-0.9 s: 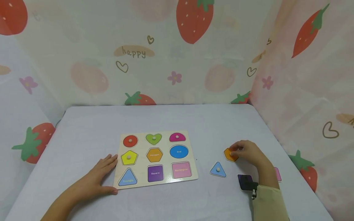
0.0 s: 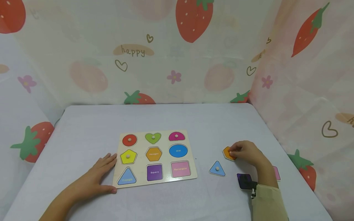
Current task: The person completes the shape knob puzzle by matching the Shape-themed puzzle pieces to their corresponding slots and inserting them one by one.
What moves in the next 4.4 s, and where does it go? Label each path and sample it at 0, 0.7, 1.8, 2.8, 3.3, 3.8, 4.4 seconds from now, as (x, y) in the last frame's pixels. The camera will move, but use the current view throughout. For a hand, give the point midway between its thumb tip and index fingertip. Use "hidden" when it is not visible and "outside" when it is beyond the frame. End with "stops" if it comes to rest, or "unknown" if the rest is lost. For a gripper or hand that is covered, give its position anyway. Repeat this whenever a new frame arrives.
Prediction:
orange hexagon puzzle piece: (230, 153) (213, 143) (162, 146) (153, 154) stops
right hand: (224, 150) (207, 141) (159, 144) (151, 151) (151, 152) (156, 152) (180, 146)

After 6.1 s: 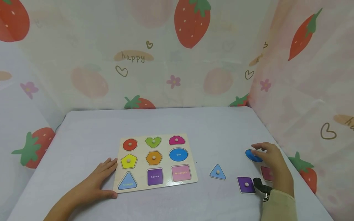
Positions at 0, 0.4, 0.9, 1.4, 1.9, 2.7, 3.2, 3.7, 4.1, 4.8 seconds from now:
blue oval puzzle piece: (254, 155) (254, 156) (254, 155) (252, 147) (238, 137) (202, 132) (186, 140) (180, 149) (178, 153) (178, 154)
right hand: (243, 146) (245, 151) (246, 152) (245, 143) (232, 134) (198, 130) (184, 138) (178, 145) (176, 149) (176, 150)

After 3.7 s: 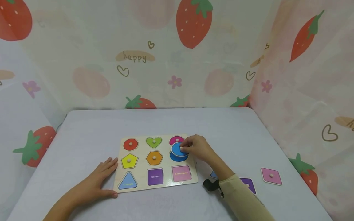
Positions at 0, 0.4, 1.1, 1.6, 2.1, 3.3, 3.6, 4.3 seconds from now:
right hand: (179, 146) (177, 149) (176, 151) (177, 151) (187, 150) (213, 166) (212, 168) (209, 164)

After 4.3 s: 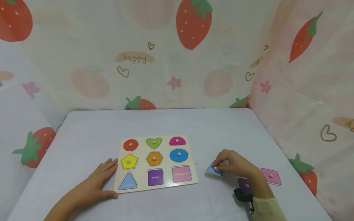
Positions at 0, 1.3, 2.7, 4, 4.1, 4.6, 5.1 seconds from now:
light blue triangle puzzle piece: (215, 168) (158, 158) (127, 181) stops
right hand: (209, 165) (157, 157) (127, 176) (128, 175) (129, 174) (152, 163) (184, 158)

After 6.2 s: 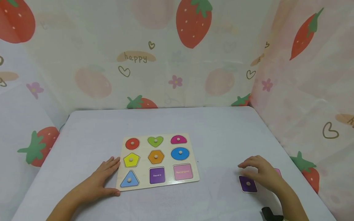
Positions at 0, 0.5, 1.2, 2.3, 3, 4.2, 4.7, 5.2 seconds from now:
purple square puzzle piece: (248, 184) (248, 184) (248, 183) (213, 150) (179, 147) (158, 170) (157, 175) (156, 175)
right hand: (233, 166) (236, 173) (239, 178) (208, 148) (175, 146) (155, 166) (154, 171) (154, 171)

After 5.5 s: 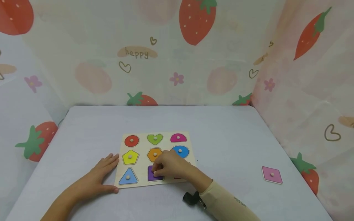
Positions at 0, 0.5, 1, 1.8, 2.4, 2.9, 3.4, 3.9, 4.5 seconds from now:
pink rectangle puzzle piece: (272, 174) (272, 174) (272, 174) (272, 174) (272, 174) (273, 174) (273, 175) (268, 166) (245, 148)
right hand: (153, 169) (154, 165) (177, 151) (238, 144) (257, 161) (259, 168) (262, 169) (257, 162) (236, 146)

